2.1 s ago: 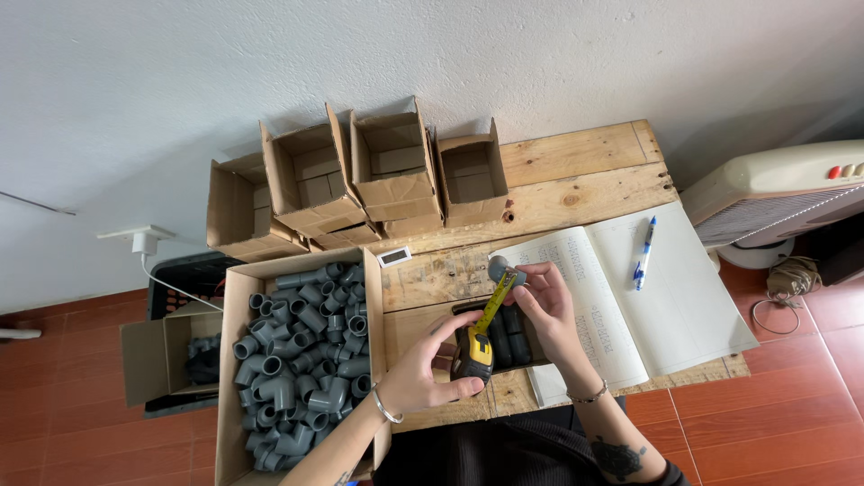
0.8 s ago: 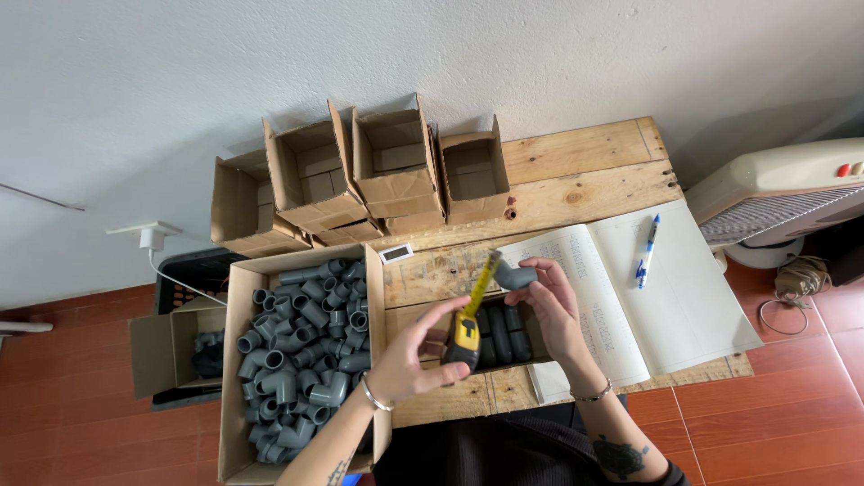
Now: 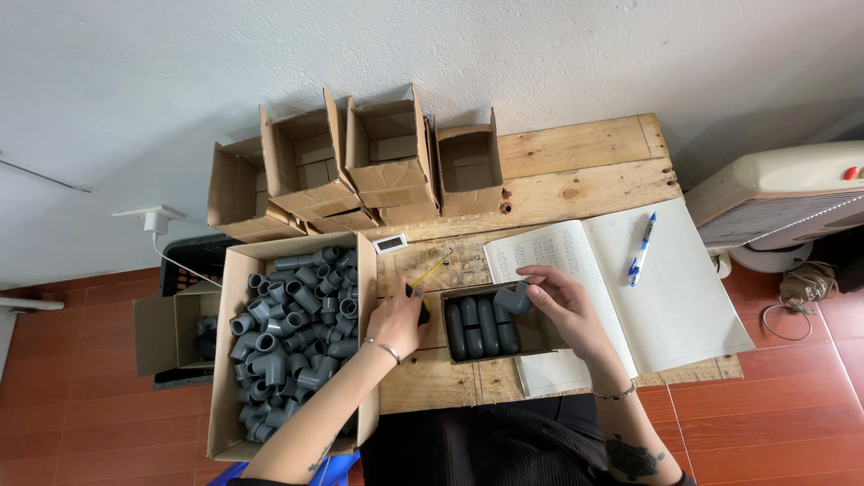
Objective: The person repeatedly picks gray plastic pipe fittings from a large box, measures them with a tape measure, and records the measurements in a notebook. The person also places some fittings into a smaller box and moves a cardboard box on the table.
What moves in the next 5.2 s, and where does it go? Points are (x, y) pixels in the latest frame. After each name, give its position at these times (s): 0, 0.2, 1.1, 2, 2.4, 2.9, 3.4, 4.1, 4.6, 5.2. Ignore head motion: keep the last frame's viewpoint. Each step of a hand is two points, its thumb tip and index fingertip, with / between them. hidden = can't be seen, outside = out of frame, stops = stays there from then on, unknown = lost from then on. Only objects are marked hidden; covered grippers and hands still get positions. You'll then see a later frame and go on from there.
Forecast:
gray plastic elbow fitting: (513, 298) (517, 303) (526, 333) stops
blue and white pen: (641, 250) (641, 250) (641, 250) (654, 244) (696, 237) (691, 241) (689, 239) (668, 245) (651, 257) (646, 257)
left hand: (425, 328)/(420, 289) (425, 307)/(431, 283) (475, 355)/(470, 305) (477, 357)/(473, 296) (475, 358)/(473, 296) (475, 358)/(474, 295) (476, 359)/(475, 295) (477, 362)/(474, 297) (476, 365)/(473, 299) (464, 357)/(467, 298)
right hand: (532, 286)/(522, 275) (527, 293)/(524, 282) (528, 318)/(536, 336) (669, 236)/(646, 222) (673, 222)/(670, 213) (669, 226)/(663, 236) (666, 227)/(660, 237) (659, 230)/(661, 220) (676, 252)/(652, 236) (553, 266)/(537, 258)

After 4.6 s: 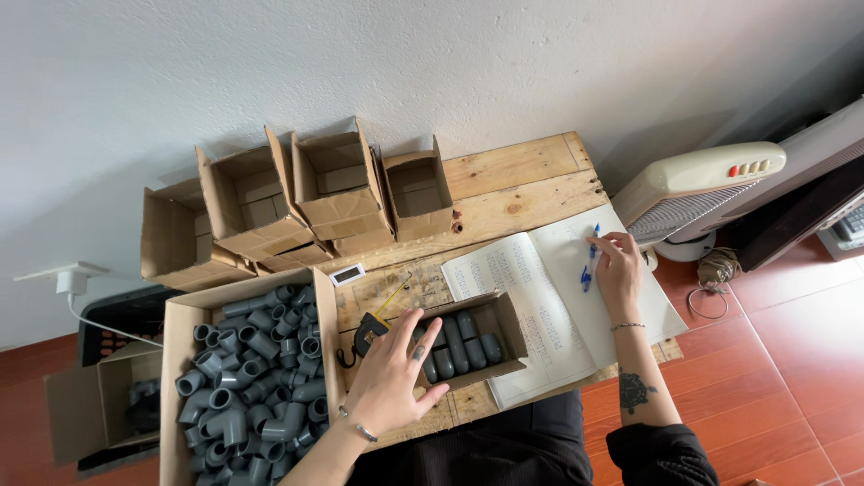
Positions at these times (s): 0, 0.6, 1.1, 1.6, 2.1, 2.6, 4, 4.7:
yellow and black tape measure: (369, 333) (369, 333) (369, 333) (369, 333) (373, 334) (378, 334) (424, 355) (424, 355)
gray plastic elbow fitting: hidden hidden hidden (248, 343) (429, 309) (459, 285) (465, 283) (466, 282)
left hand: (448, 385)/(437, 319) (435, 378)/(431, 319) (263, 386)/(254, 364) (265, 348)/(250, 352) (425, 325)/(413, 309) (387, 358)/(378, 317) (437, 385)/(434, 330) (436, 383)/(434, 330)
right hand: (610, 251)/(588, 239) (508, 277)/(492, 271) (482, 291)/(468, 290) (485, 289)/(470, 286) (430, 323)/(422, 292) (455, 296)/(464, 274) stops

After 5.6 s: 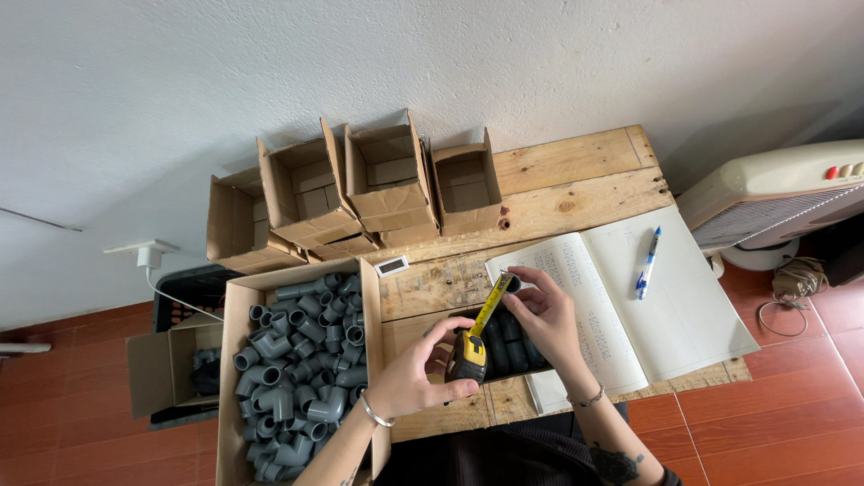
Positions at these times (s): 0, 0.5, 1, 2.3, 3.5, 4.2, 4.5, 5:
right hand: (503, 296)/(508, 273) (513, 288)/(510, 285) (512, 289)/(509, 286) (513, 288)/(512, 290) (526, 278)/(516, 279) (526, 278)/(517, 280) (525, 278)/(516, 280) (518, 286)/(525, 271)

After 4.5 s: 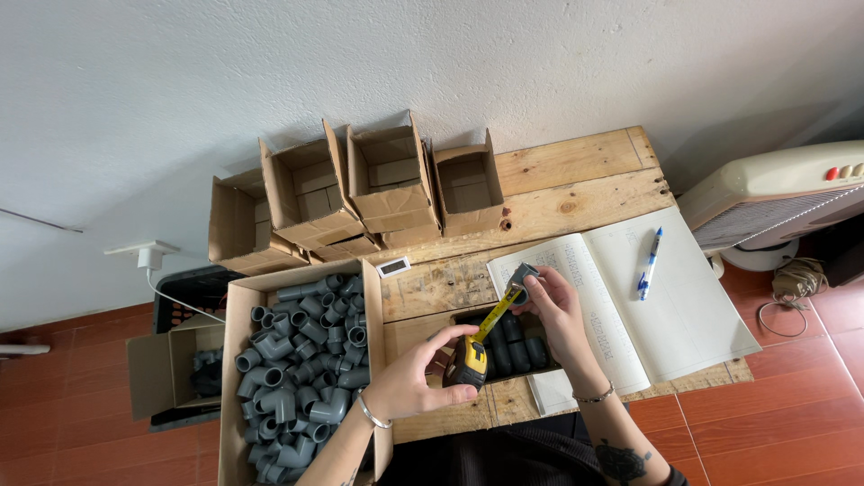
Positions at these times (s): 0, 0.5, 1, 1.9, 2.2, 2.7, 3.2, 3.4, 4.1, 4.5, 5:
gray plastic elbow fitting: (522, 281) (523, 284) (501, 290) (500, 288) (500, 289) (500, 289) (501, 286) (505, 283) stops
left hand: (476, 395)/(482, 333) (481, 389)/(482, 328) (482, 386)/(482, 327) (481, 386)/(484, 329) (481, 386)/(483, 329) (481, 386)/(483, 328) (482, 386)/(480, 323) stops
right hand: (528, 279)/(518, 281) (520, 287)/(527, 271) (517, 289)/(505, 268) (518, 290)/(509, 268) (518, 289)/(510, 269) (518, 290)/(510, 269) (518, 291)/(509, 270) (516, 292)/(520, 278) (510, 298)/(523, 285) stops

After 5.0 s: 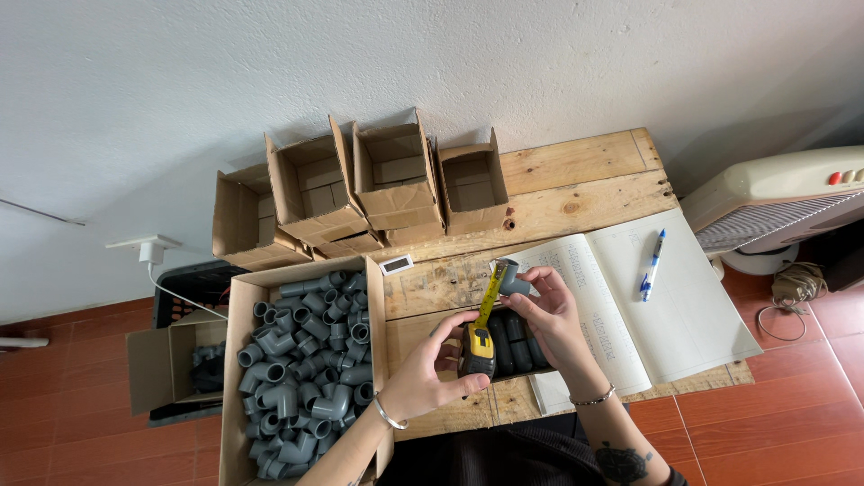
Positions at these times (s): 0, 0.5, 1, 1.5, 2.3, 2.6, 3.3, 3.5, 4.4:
left hand: (489, 382)/(482, 317) (488, 381)/(481, 317) (489, 395)/(491, 330) stops
right hand: (514, 297)/(527, 283) (525, 289)/(528, 278) (541, 278)/(519, 274) (541, 279)/(518, 273) (541, 278)/(517, 274) (541, 278)/(518, 274) (523, 289)/(516, 277) stops

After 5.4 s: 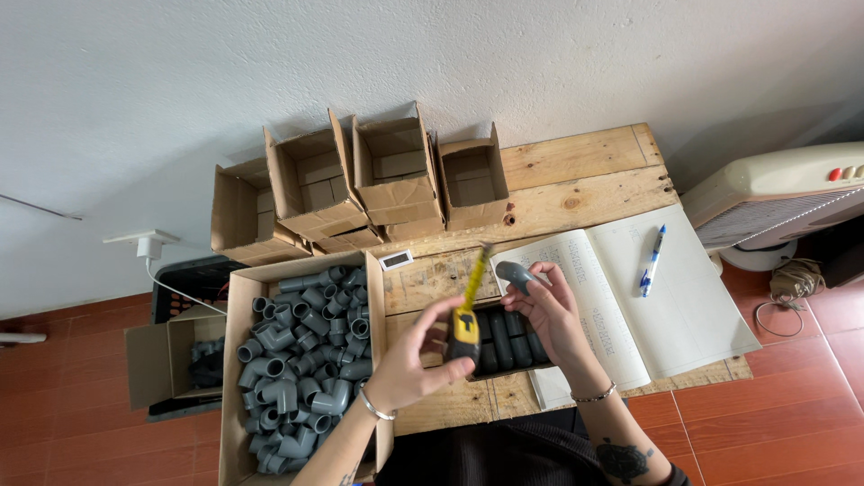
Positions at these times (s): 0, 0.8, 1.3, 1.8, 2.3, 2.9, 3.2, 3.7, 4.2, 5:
yellow and black tape measure: (463, 339) (428, 327) (417, 323) stops
gray plastic elbow fitting: (517, 275) (525, 303) (516, 319) (532, 317) stops
blue and white pen: (652, 261) (652, 261) (652, 261) (652, 261) (667, 247) (687, 242) (689, 241) (656, 263) (647, 269) (638, 275)
left hand: (470, 369)/(466, 306) (437, 350)/(435, 311) (496, 374)/(489, 313) (495, 375)/(489, 314) (494, 374)/(488, 312) (494, 372)/(490, 311) (494, 374)/(489, 312) (494, 374)/(490, 313) (494, 374)/(489, 314) (397, 321)/(402, 306)
right hand: (530, 284)/(532, 279) (529, 319)/(531, 291) (526, 320)/(539, 321) (620, 259)/(618, 262) (674, 249)/(672, 230) (655, 237)/(652, 241) (658, 235)/(655, 240) (656, 259)/(651, 237) (669, 256)/(645, 243) (561, 273)/(546, 270)

